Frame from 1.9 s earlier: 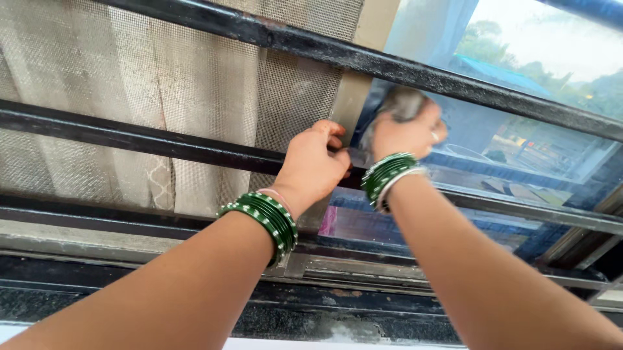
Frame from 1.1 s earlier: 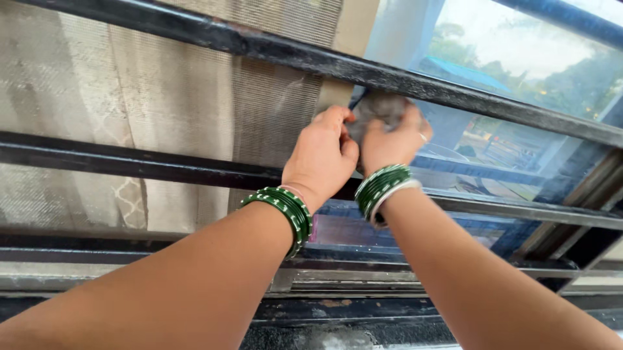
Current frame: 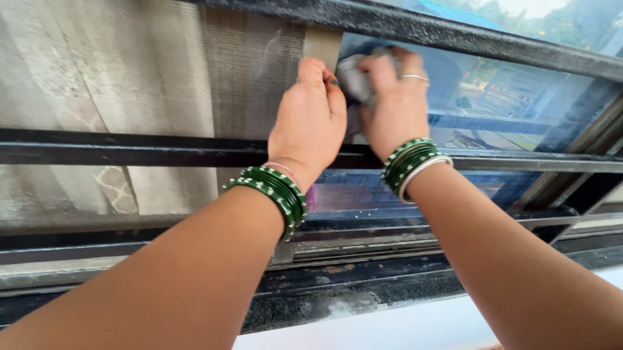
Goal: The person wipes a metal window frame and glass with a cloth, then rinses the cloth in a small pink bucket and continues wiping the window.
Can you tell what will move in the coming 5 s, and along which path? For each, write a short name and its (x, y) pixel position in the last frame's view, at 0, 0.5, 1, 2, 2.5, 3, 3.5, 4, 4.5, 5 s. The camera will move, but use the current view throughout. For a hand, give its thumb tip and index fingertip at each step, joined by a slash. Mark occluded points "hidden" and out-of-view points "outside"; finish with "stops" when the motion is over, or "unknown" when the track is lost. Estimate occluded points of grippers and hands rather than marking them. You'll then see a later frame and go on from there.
grey cleaning cloth: (356, 80) (454, 93) (529, 108) (592, 132) (537, 136) (596, 131) (459, 125) (470, 121) (469, 136) (456, 175)
left hand: (333, 84)/(324, 77) (442, 108)/(443, 90) (500, 118)/(502, 103) (539, 132)/(541, 121) (536, 120)/(550, 105) (492, 110)/(498, 100) (454, 106)/(459, 94) (434, 130)/(444, 115) (469, 136)/(461, 111) (437, 139)/(432, 150)
right hand: (372, 107)/(366, 65) (464, 109)/(476, 73) (535, 122)/(558, 91) (596, 145)/(615, 127) (534, 150)/(551, 129) (609, 129)/(609, 118) (467, 135)/(470, 115) (484, 127)/(484, 107) (451, 150)/(470, 116) (515, 144)/(508, 123)

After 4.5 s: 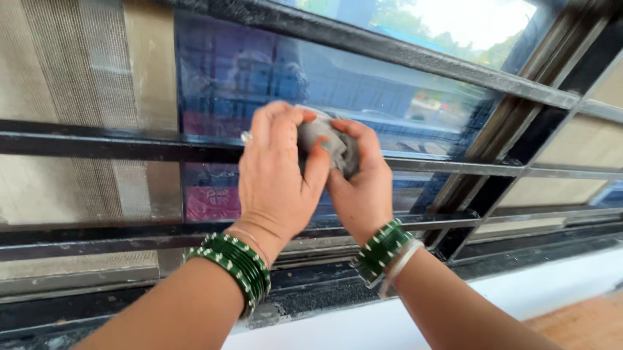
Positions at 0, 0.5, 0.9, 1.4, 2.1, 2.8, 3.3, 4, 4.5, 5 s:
grey cleaning cloth: (329, 144) (339, 187) (329, 166) (362, 155) (376, 141) (337, 135) (365, 132) (385, 156) (439, 169) (487, 178)
left hand: (318, 143)/(307, 116) (312, 148)/(314, 160) (297, 111)/(301, 118) (345, 106)/(343, 118) (312, 92)/(335, 23) (287, 68)/outside (330, 67)/(343, 5) (374, 76)/(379, 27) (431, 89)/(434, 57) (488, 93)/(491, 71)
right hand: (323, 160)/(338, 125) (393, 156)/(392, 135) (332, 211)/(321, 206) (363, 131)/(378, 102) (390, 90)/(404, 43) (350, 92)/(362, 36) (374, 90)/(381, 43) (391, 82)/(401, 52) (448, 94)/(454, 72) (495, 99)/(509, 85)

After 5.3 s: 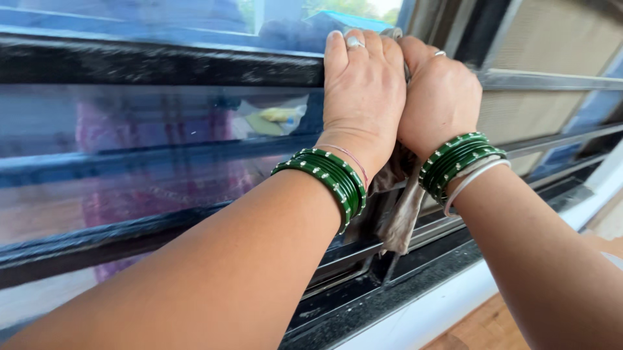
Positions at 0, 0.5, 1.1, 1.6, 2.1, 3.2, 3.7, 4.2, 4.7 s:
grey cleaning cloth: (399, 175) (441, 175) (461, 180) (522, 165) (536, 208) outside outside outside outside
left hand: (382, 76)/(376, 44) (431, 84)/(427, 43) (458, 85)/(453, 49) (504, 64)/(507, 46) unknown
right hand: (385, 73)/(400, 67) (435, 71)/(443, 61) (457, 84)/(463, 52) (490, 60)/(498, 39) (556, 139)/(569, 123) outside outside outside outside

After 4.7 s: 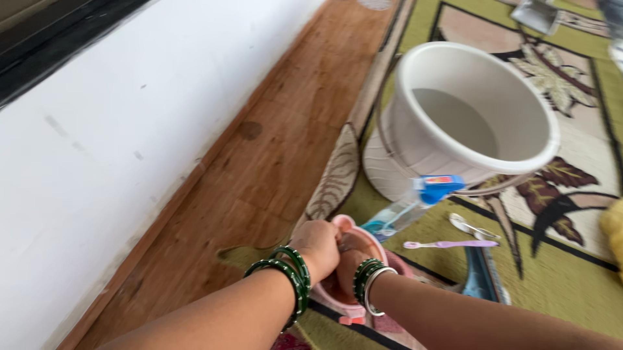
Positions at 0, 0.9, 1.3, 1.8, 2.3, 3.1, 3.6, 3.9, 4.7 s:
grey cleaning cloth: (354, 260) (369, 245) (340, 262) (347, 277) (350, 244) (342, 231) (337, 209) (329, 216) (326, 205)
left hand: (336, 239)/(339, 240) (351, 254)/(349, 248) (319, 260)/(323, 251) (324, 258)/(331, 245) (337, 250)/(343, 228) (353, 193)/(338, 199) (334, 177)/(325, 177) (316, 199)/(312, 195) (310, 215)/(309, 209)
right hand: (333, 273)/(334, 260) (370, 220)/(377, 225) (354, 270)/(344, 251) (337, 262)/(332, 253) (358, 207)/(362, 218) (360, 230)/(357, 224) (352, 184)/(345, 188) (345, 191)/(337, 190) (327, 225)/(321, 222)

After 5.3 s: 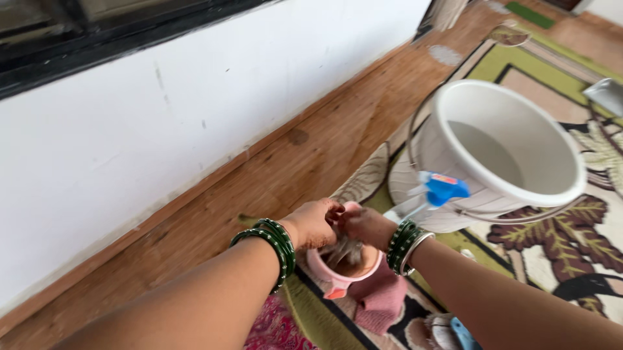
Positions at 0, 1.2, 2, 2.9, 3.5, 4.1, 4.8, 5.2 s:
grey cleaning cloth: (341, 250) (346, 247) (367, 248) (320, 254) (334, 237) (336, 217) (328, 244) (336, 226)
left hand: (337, 238)/(343, 210) (368, 218)/(365, 209) (359, 211)/(358, 229) (297, 238)/(302, 237) (296, 240)/(306, 235) (303, 240)/(320, 216) (351, 216)/(341, 211) (323, 234)/(315, 217)
right hand: (351, 233)/(342, 232) (372, 245)/(364, 215) (383, 209)/(379, 212) (330, 255)/(322, 234) (327, 268)/(314, 262) (381, 194)/(367, 178) (345, 236)/(344, 215) (366, 200)/(359, 189)

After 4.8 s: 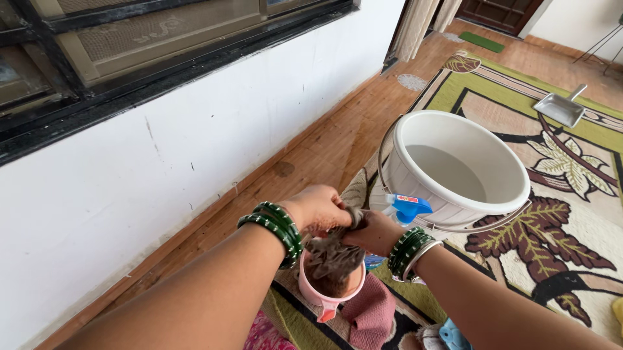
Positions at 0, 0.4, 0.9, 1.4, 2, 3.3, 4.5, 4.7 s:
grey cleaning cloth: (333, 251) (336, 235) (334, 264) (337, 254) (342, 233) (330, 241) (311, 246) (313, 254)
left hand: (346, 223)/(338, 221) (327, 243)/(318, 232) (317, 257)/(317, 262) (313, 269)/(318, 262) (341, 274)/(326, 238) (316, 210)/(337, 232) (298, 227)/(325, 230) (299, 231)/(327, 237)
right hand: (345, 242)/(341, 226) (355, 208)/(349, 201) (343, 254)/(336, 241) (330, 283)/(322, 281) (352, 210)/(340, 208) (347, 233)/(341, 210) (318, 227)/(323, 226) (316, 231)/(306, 220)

